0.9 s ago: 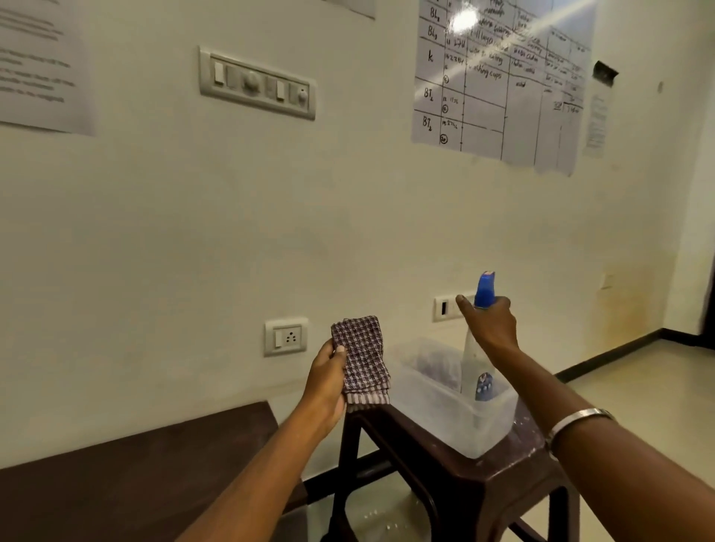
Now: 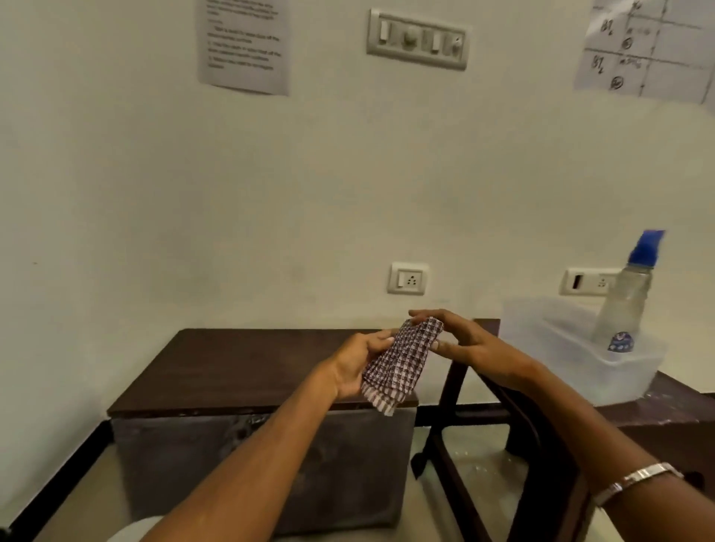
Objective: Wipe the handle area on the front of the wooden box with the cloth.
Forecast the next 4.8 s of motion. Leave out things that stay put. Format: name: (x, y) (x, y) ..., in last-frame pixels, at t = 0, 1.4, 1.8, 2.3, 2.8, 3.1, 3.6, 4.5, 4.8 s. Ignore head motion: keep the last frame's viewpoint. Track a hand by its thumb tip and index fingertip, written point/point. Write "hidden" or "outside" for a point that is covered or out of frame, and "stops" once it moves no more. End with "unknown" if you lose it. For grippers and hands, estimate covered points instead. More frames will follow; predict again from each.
checkered cloth: (401, 363) (287, 464) (291, 458) (283, 484) (286, 486) (281, 484) (249, 459) (248, 464) (249, 479)
left hand: (391, 345)/(412, 337) (287, 442)/(285, 452) (287, 437)/(286, 448) (286, 458)/(283, 463) (292, 470)/(283, 467) (285, 464)/(279, 468) (249, 439)/(244, 444) (245, 444)/(242, 449) (245, 457)/(243, 462)
right hand: (425, 341)/(410, 316) (295, 436)/(301, 435) (296, 431)/(300, 433) (296, 461)/(299, 456) (300, 462)/(305, 460) (294, 461)/(303, 458) (261, 431)/(267, 426) (255, 444)/(265, 441) (254, 457)/(262, 451)

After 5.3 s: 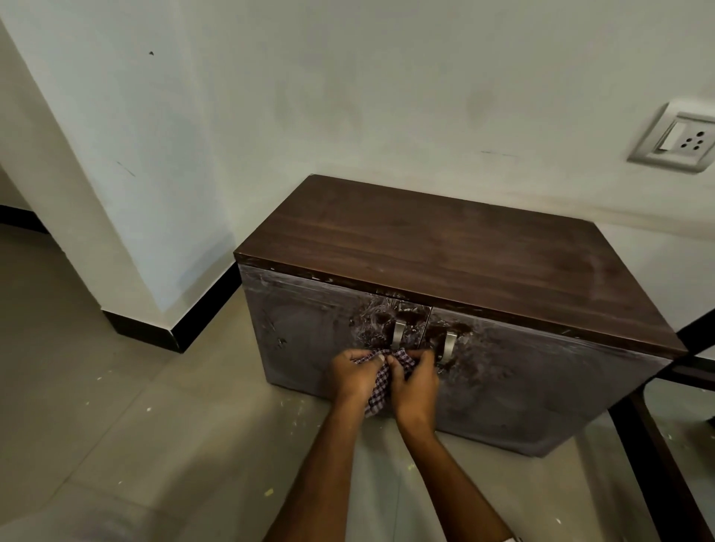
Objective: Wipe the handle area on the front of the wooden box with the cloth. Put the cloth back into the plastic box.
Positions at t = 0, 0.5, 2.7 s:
checkered cloth: (382, 377) (384, 381) outside
left hand: (384, 356)/(376, 355) (386, 364)/(376, 360) outside
right hand: (395, 356)/(404, 353) (394, 360)/(407, 357) outside

